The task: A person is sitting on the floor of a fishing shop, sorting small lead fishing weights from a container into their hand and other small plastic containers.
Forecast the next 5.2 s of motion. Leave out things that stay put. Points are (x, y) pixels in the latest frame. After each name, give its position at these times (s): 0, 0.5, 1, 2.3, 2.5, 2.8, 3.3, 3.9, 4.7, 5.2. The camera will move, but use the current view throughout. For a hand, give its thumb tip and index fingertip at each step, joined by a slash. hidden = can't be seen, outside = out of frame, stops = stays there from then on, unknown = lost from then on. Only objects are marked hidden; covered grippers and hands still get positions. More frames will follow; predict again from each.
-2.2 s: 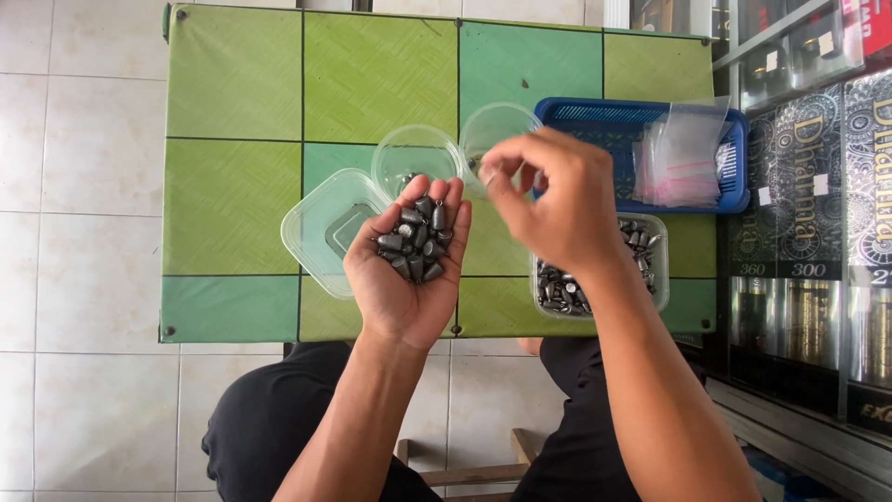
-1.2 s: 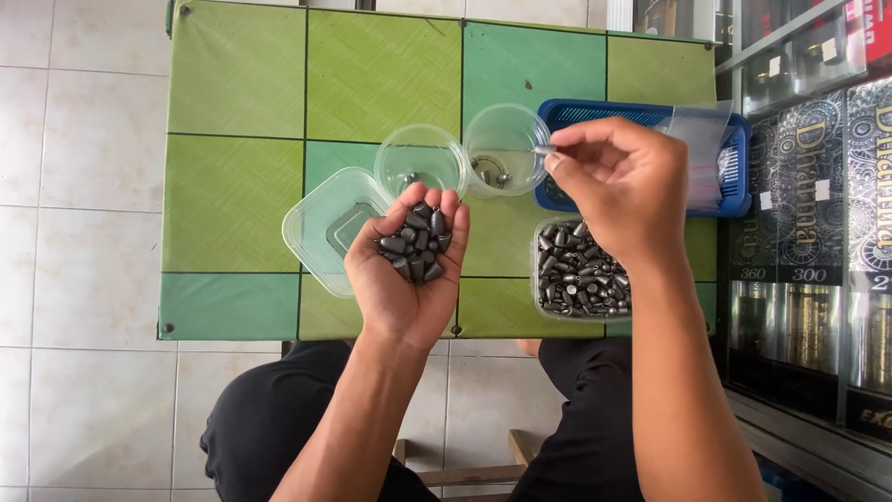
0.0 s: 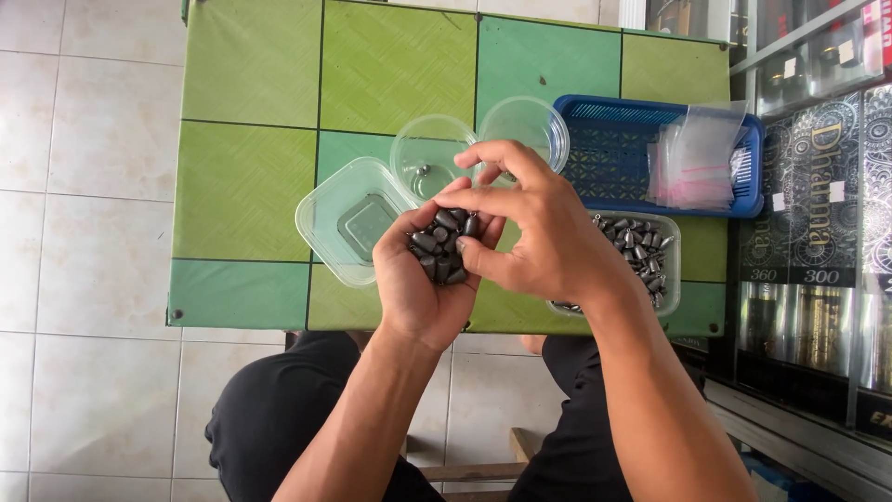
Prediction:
lead fishing weight: (447, 219) (447, 219) (530, 150) hidden hidden hidden hidden hidden hidden hidden
lead fishing weight: hidden hidden (452, 219) (458, 203) (541, 150) (532, 155) hidden hidden hidden hidden
left hand: (428, 210)/(465, 180) (426, 212)/(462, 190) (413, 199)/(453, 188) (418, 203)/(442, 199) (417, 203)/(455, 192) (408, 199)/(448, 186) (407, 197)/(451, 181) (404, 195)/(450, 176) (413, 199)/(455, 181) (421, 204)/(468, 185)
right hand: (470, 245)/(441, 205) (460, 220)/(452, 205) (546, 149)/(543, 146) (465, 208)/(461, 202) (541, 168)/(544, 144) (538, 167)/(539, 153) (490, 200)/(487, 180) (490, 210)/(478, 209) (542, 156)/(545, 137) (488, 232)/(455, 214)

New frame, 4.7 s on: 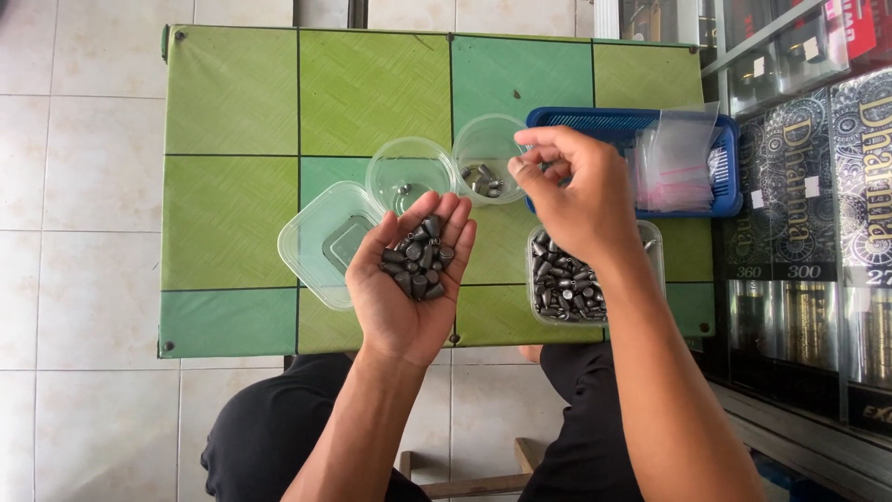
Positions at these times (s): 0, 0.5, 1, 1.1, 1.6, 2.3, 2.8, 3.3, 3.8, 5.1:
handful of lead fishing weights: (417, 259) (424, 262) (419, 265) (417, 265) (409, 263) (403, 273) (395, 254) (380, 247) (388, 250) (395, 246)
lead fishing weight: (432, 226) (442, 231) (487, 183) (507, 175) (517, 147) hidden hidden hidden hidden hidden
lead fishing weight: hidden hidden hidden hidden hidden (408, 258) (447, 177) (522, 151) (506, 151) hidden
left hand: (387, 211)/(429, 191) (395, 216)/(441, 194) (396, 217)/(437, 204) (392, 215)/(433, 202) (381, 217)/(425, 197) (385, 224)/(424, 199) (369, 199)/(408, 174) (352, 194)/(390, 168) (359, 194)/(400, 168) (364, 197)/(400, 165)
right hand: (512, 161)/(514, 142) (463, 239)/(428, 224) (494, 208)/(497, 180) (510, 198)/(520, 171) (508, 162)/(514, 142) (418, 268)/(396, 251) (462, 174)/(456, 157) (507, 166)/(516, 134) (492, 154)/(497, 144) (534, 151)/(544, 122)

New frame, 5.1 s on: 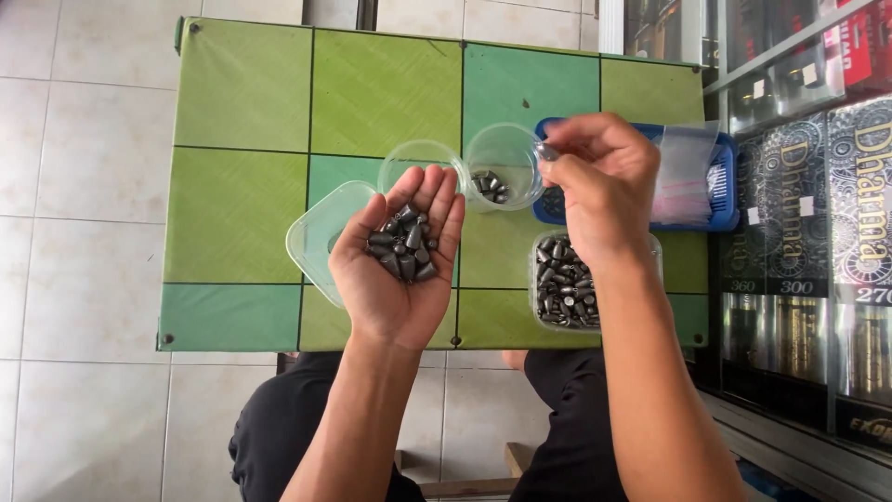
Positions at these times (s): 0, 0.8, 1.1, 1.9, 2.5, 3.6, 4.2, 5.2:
handful of lead fishing weights: (403, 244) (387, 240) (385, 240) (394, 239) (392, 242) (352, 245) (366, 250) (344, 245)
lead fishing weight: (425, 272) (414, 267) (410, 268) (543, 141) hidden hidden hidden hidden
small lead fishing weight: hidden hidden hidden (427, 244) (425, 245) (443, 176) hidden hidden
small lead fishing weight: hidden hidden hidden hidden hidden (372, 221) (391, 232) hidden
left hand: (376, 196)/(412, 166) (356, 196)/(393, 163) (352, 197)/(388, 166) (363, 197)/(399, 164) (360, 199)/(397, 164) (324, 210)/(357, 173) (340, 214)/(377, 170) (316, 209)/(348, 175)
right hand: (540, 160)/(551, 133) (424, 285)/(416, 254) (417, 280)/(420, 261) (555, 144)/(552, 144) (439, 235)/(435, 215) (438, 190)/(428, 164) (401, 246)/(388, 219) (401, 209)/(398, 190)

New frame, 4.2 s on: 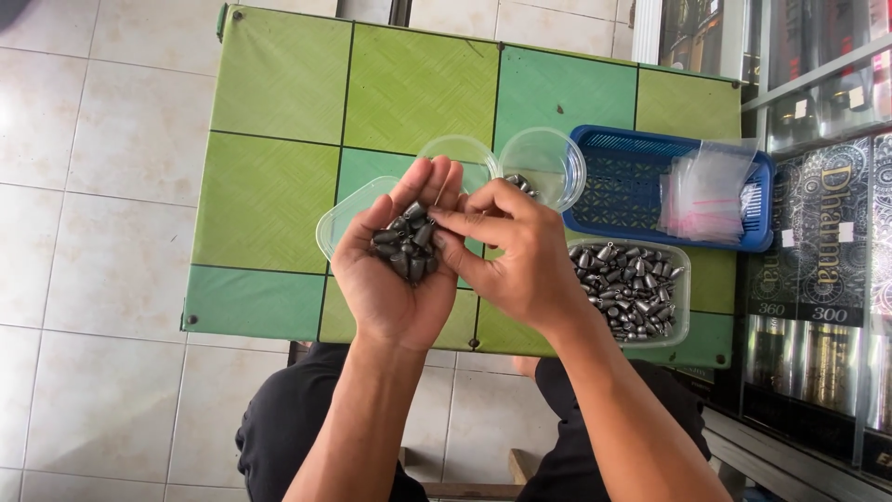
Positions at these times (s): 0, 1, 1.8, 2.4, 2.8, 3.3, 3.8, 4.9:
handful of lead fishing weights: (407, 244) (384, 237) (425, 246) (454, 247) (454, 253) (463, 248) (492, 260) (457, 252)
lead fishing weight: hidden hidden hidden hidden (458, 240) (570, 160) (570, 153) hidden
left hand: (384, 206)/(425, 163) (359, 198)/(394, 166) (402, 190)/(422, 215) (428, 191)/(461, 217) (434, 194)/(462, 220) (447, 195)/(466, 225) (479, 207)/(506, 239) (449, 202)/(471, 219)
right hand: (441, 242)/(431, 214) (446, 205)/(444, 185) (564, 170)/(577, 122) (542, 171)/(548, 138) (465, 246)/(457, 235) (558, 171)/(565, 155) (548, 165)/(562, 134) (560, 175)/(567, 165)

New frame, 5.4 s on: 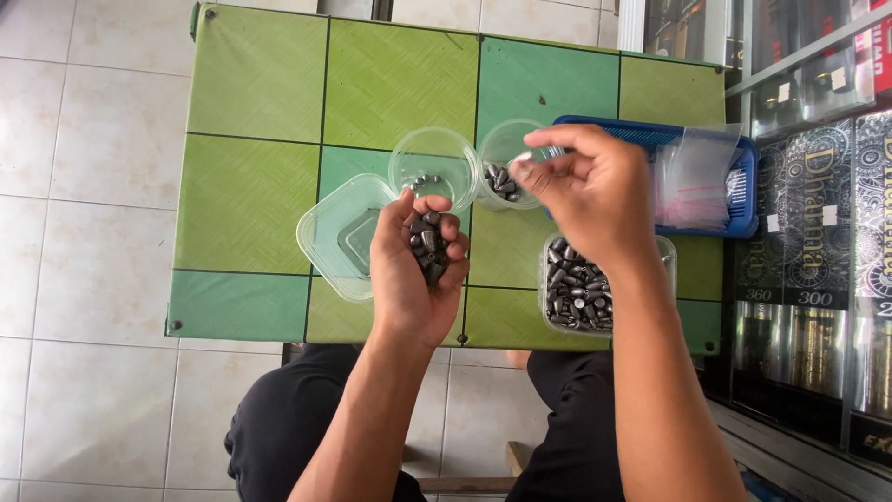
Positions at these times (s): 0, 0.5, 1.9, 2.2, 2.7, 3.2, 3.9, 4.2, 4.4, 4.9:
lead fishing weight: hidden hidden (463, 211) (543, 149) hidden hidden hidden hidden hidden hidden
lead fishing weight: hidden hidden (439, 286) (436, 285) (434, 282) (435, 264) (548, 143) hidden hidden hidden
lead fishing weight: hidden hidden hidden hidden hidden hidden (442, 212) (447, 209) (457, 214) (518, 157)
left hand: (403, 196)/(438, 205) (400, 196)/(451, 195) (402, 197)/(456, 189) (394, 197)/(450, 191) (384, 195)/(445, 184) (383, 200)/(438, 183) (402, 200)/(454, 178) (426, 208)/(456, 175) (430, 216)/(462, 176) (422, 213)/(440, 187)
right hand: (515, 174)/(530, 138) (450, 259)/(446, 221) (474, 217)/(473, 203) (548, 169)/(555, 155) (516, 158)/(530, 133) (451, 278)/(431, 257) (544, 166)/(552, 125) (478, 212)/(474, 180) (461, 229)/(448, 205) (530, 174)/(527, 143)

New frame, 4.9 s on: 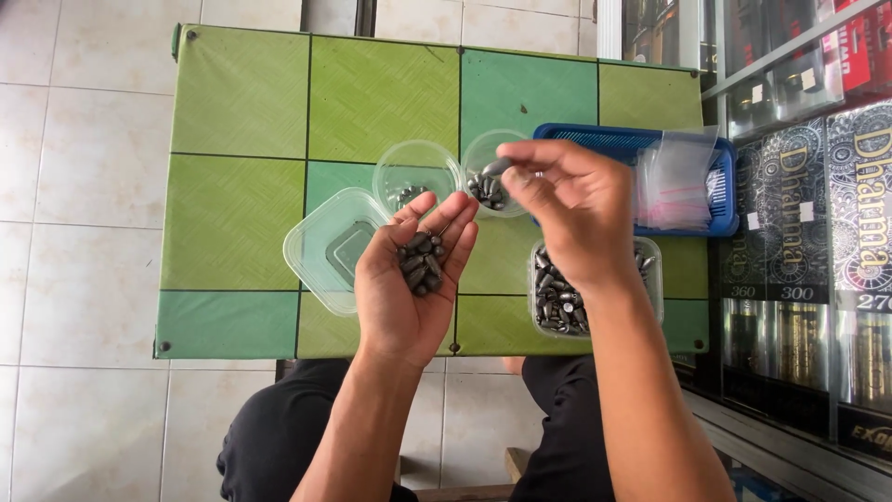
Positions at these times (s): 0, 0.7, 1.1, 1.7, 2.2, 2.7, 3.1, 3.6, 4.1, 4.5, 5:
handful of lead fishing weights: (421, 262) (428, 262) (434, 267) (438, 266) (432, 264) (413, 260) (352, 258) (344, 262) (354, 261) (362, 258) (378, 263)
lead fishing weight: hidden (423, 234) (431, 232) (538, 155) (509, 184) hidden hidden hidden hidden hidden hidden
small lead fishing weight: hidden hidden hidden (455, 245) (450, 242) (430, 232) (461, 174) hidden hidden hidden hidden
small lead fishing weight: hidden hidden hidden hidden hidden hidden (378, 251) (372, 256) (394, 239) (459, 169) hidden
left hand: (406, 223)/(423, 197) (404, 212)/(444, 197) (406, 208)/(453, 189) (402, 209)/(459, 195) (392, 210)/(449, 190) (370, 213)/(417, 181) (309, 217)/(347, 173) (301, 224)/(333, 181) (317, 224)/(345, 177) (294, 215)/(349, 199) (296, 214)/(376, 201)
right hand: (509, 182)/(504, 152) (479, 185)/(483, 165) (436, 254)/(424, 219) (540, 169)/(530, 139) (521, 176)/(533, 143) (430, 237)/(424, 222) (463, 193)/(459, 168) (384, 248)/(375, 219) (392, 249)/(392, 234) (453, 172)/(446, 151) (428, 188)/(425, 164)

